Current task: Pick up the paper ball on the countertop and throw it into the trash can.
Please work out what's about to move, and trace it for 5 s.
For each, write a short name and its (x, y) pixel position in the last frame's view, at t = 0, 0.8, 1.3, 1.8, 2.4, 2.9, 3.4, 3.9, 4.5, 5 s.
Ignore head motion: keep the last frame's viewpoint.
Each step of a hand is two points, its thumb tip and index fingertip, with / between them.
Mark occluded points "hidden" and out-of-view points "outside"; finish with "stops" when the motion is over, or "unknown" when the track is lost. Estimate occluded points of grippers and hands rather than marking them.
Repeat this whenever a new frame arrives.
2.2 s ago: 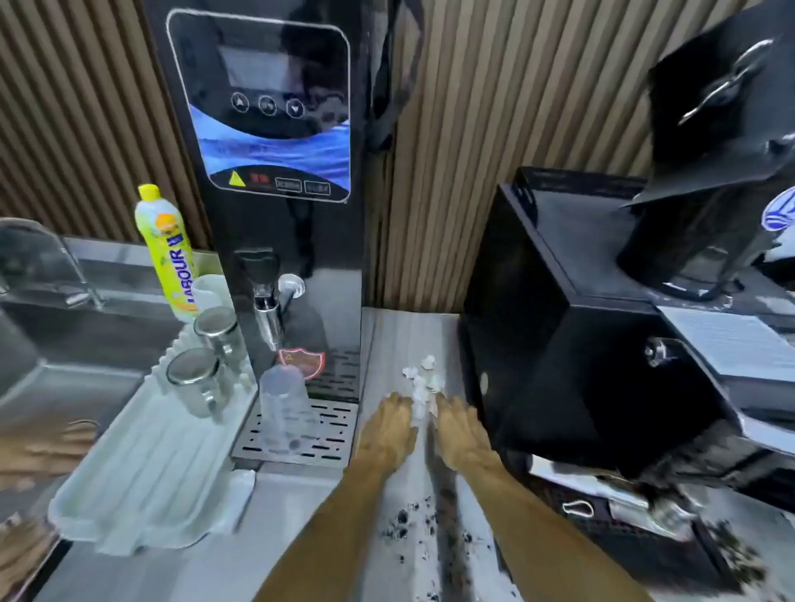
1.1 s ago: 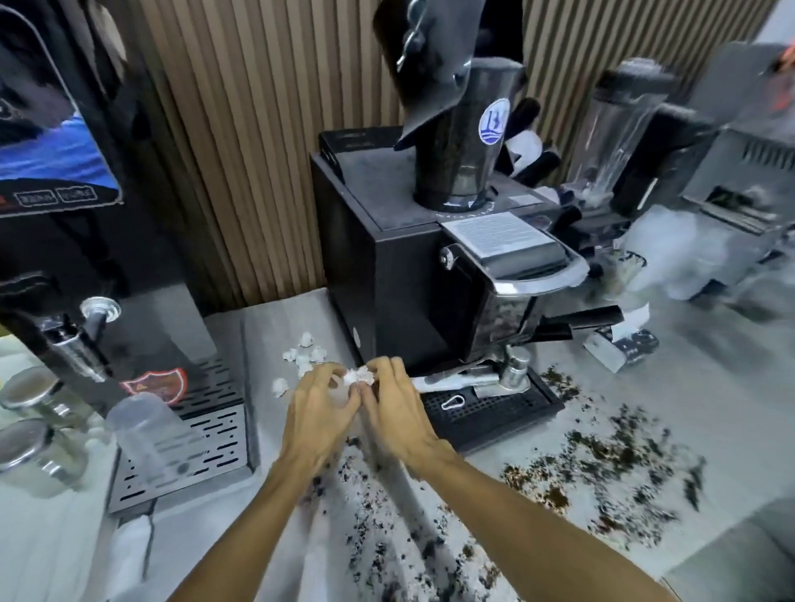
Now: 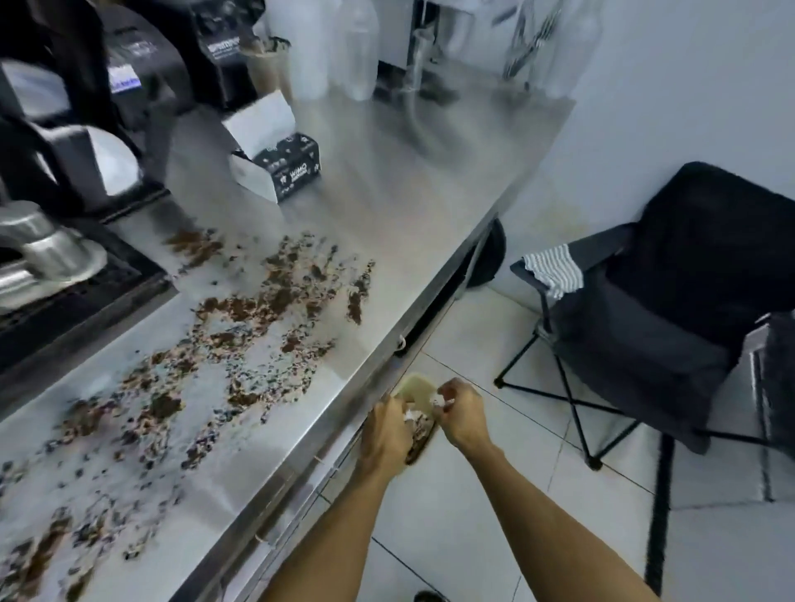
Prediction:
crumpled white paper ball: outside outside outside outside hidden hidden outside (295, 312) (413, 404) hidden
crumpled white paper ball: outside outside outside outside outside outside outside (345, 282) (438, 395) hidden
left hand: (405, 420)/(411, 406) (442, 356)/(445, 360) (399, 43)/(395, 60) outside outside outside outside (302, 324)/(296, 285) (410, 402)/(412, 392) (418, 385)/(416, 386)
right hand: (433, 410)/(438, 397) (475, 350)/(473, 354) (447, 32)/(445, 34) outside outside outside outside (324, 290)/(331, 260) (434, 400)/(435, 389) (449, 384)/(447, 386)

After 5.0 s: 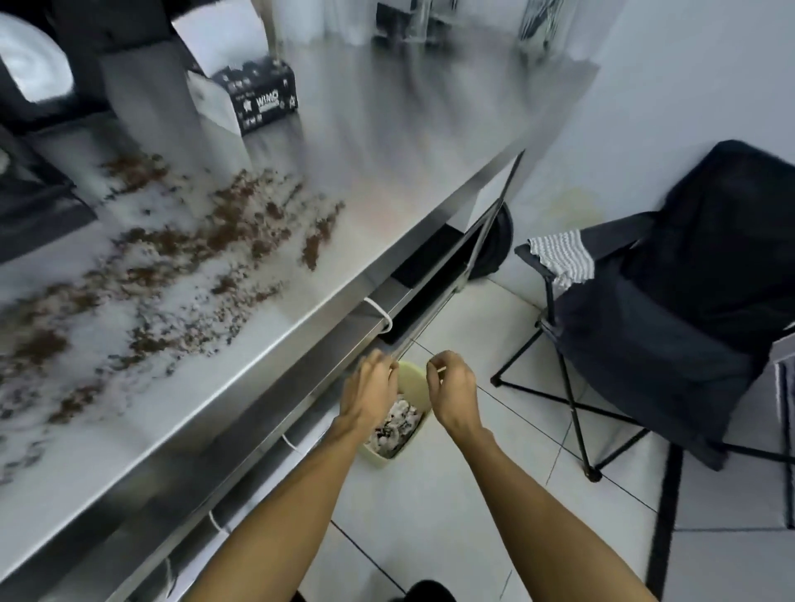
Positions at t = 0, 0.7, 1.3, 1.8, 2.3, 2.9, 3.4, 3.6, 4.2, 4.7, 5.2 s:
crumpled white paper ball: outside outside outside outside outside hidden (346, 319) (387, 380) hidden hidden hidden
crumpled white paper ball: outside outside outside outside outside outside (394, 279) (436, 354) hidden hidden hidden
left hand: (396, 364)/(395, 365) outside unknown
right hand: (432, 366)/(430, 368) outside unknown

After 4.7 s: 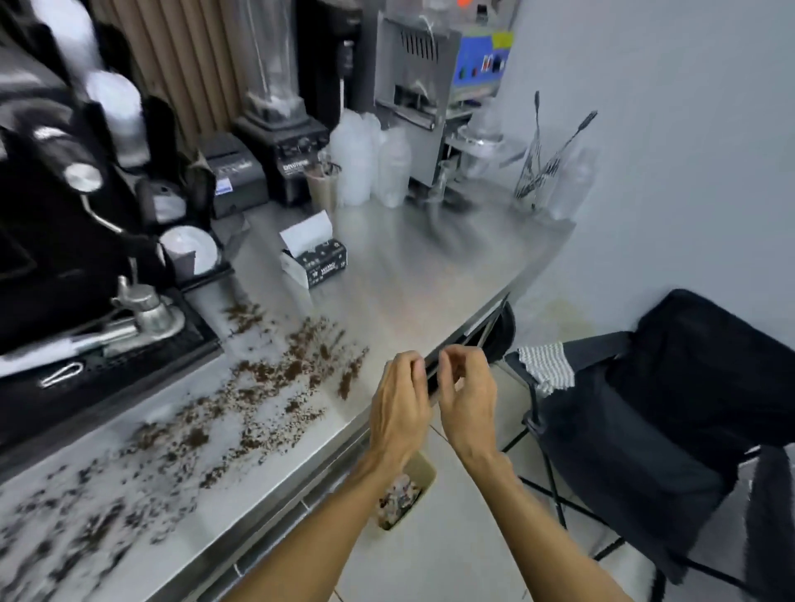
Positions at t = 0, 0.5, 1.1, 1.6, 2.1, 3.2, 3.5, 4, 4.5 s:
crumpled white paper ball: outside outside outside outside outside (357, 428) (392, 468) hidden hidden
crumpled white paper ball: outside outside outside outside outside (386, 402) (415, 465) hidden hidden
left hand: (422, 363)/(424, 365) (13, 285)/(40, 283) outside outside outside (358, 438)/(357, 416) (387, 471)/(390, 472) (388, 476)/(389, 473) (438, 378)/(435, 381)
right hand: (442, 356)/(442, 354) (105, 264)/(108, 260) outside outside outside (372, 409)/(379, 391) (407, 473)/(409, 464) (416, 479)/(415, 476) (444, 375)/(442, 374)

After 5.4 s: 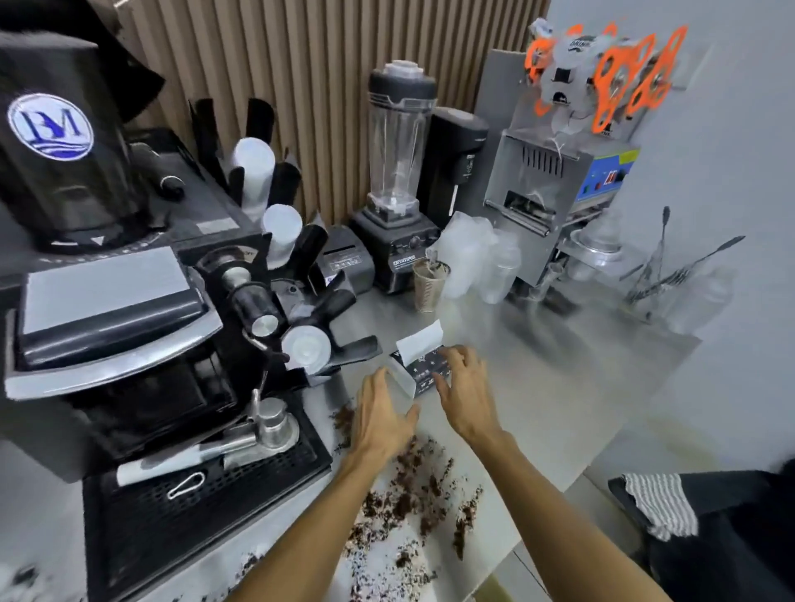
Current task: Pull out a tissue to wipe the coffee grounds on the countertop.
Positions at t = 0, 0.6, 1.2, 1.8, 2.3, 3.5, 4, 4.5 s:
white tissue sheet: (420, 341) (421, 335) (439, 293) (429, 377) (394, 486) (351, 389) (340, 384) (351, 408)
scattered brown coffee grounds: (410, 503) (410, 503) (410, 503) (410, 503) (410, 503) (410, 503) (410, 503) (381, 498)
left hand: (418, 402)/(386, 366) (435, 383)/(395, 342) (447, 382)/(415, 340) (413, 395)/(395, 371) (336, 481)/(343, 463) (317, 409)/(327, 405) (318, 403)/(327, 394) (334, 422)/(337, 415)
right hand: (437, 374)/(439, 353) (429, 318)/(423, 320) (467, 272)/(462, 268) (477, 366)/(485, 347) (445, 463)/(433, 450) (374, 389)/(358, 382) (357, 381)/(355, 373) (388, 401)/(394, 394)

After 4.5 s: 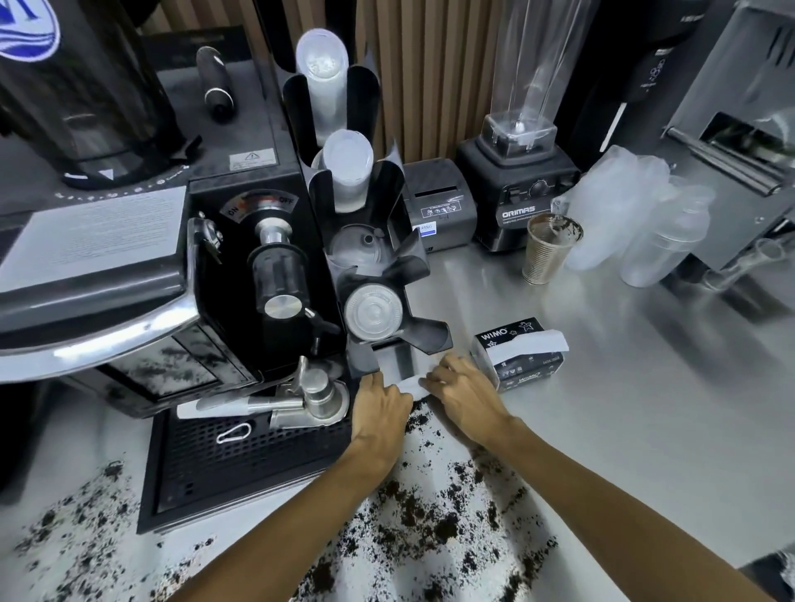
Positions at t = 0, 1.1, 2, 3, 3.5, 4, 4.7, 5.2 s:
white tissue sheet: (415, 389) (425, 401) (423, 405) (452, 441) (486, 424) (478, 465) (485, 451) (530, 489)
scattered brown coffee grounds: (422, 515) (423, 517) (422, 519) (434, 512) (435, 514) (421, 518) (427, 523) (443, 530)
left hand: (388, 406)/(395, 397) (394, 422)/(393, 414) (395, 425)/(393, 415) (405, 448)/(418, 429) (440, 419)/(459, 410) (435, 440)/(447, 440) (445, 439)/(461, 430) (499, 459)/(505, 450)
right hand: (462, 388)/(471, 380) (455, 413)/(451, 407) (460, 420)/(445, 411) (489, 455)/(476, 443) (533, 438)/(512, 419) (521, 496)/(506, 471) (531, 464)/(516, 447) (571, 539)/(563, 518)

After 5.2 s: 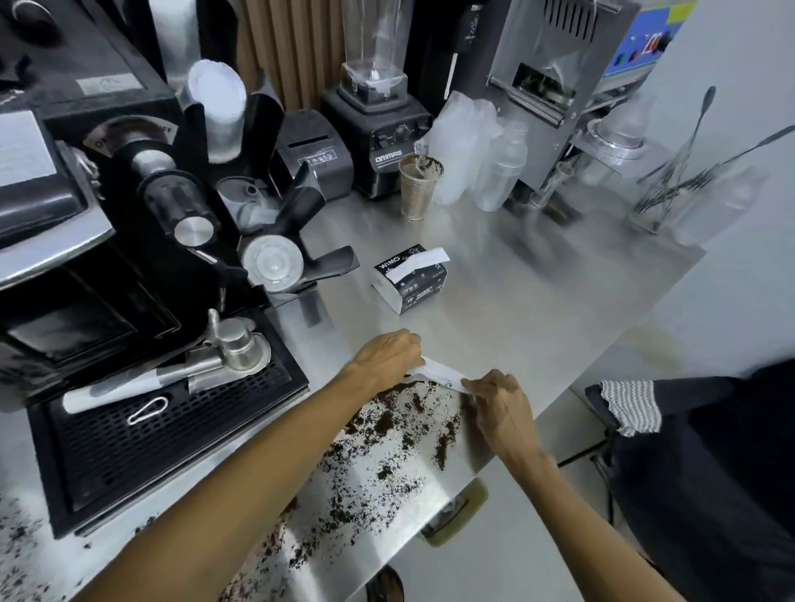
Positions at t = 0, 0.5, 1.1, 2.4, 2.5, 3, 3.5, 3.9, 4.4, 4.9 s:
white tissue sheet: (441, 374) (420, 394) (443, 405) (394, 405) (391, 408) (378, 426) (377, 438) (373, 436) stops
scattered brown coffee grounds: (379, 447) (360, 451) (372, 458) (345, 462) (345, 463) (335, 494) stops
left hand: (414, 357)/(417, 351) (387, 367)/(385, 368) (434, 378)/(419, 374) (363, 380)/(370, 376) (360, 387)/(355, 386) (340, 430)/(352, 424) (342, 433)/(352, 422) (350, 436)/(359, 420) (355, 430)/(359, 417) (352, 427)/(355, 436)
right hand: (475, 399)/(468, 387) (453, 421)/(440, 399) (460, 453)/(461, 432) (426, 428)/(411, 407) (426, 434)/(409, 415) (394, 438)/(397, 445) (400, 457)/(391, 468) (376, 451)/(387, 425) (363, 446)/(378, 408) (364, 442)/(375, 412)

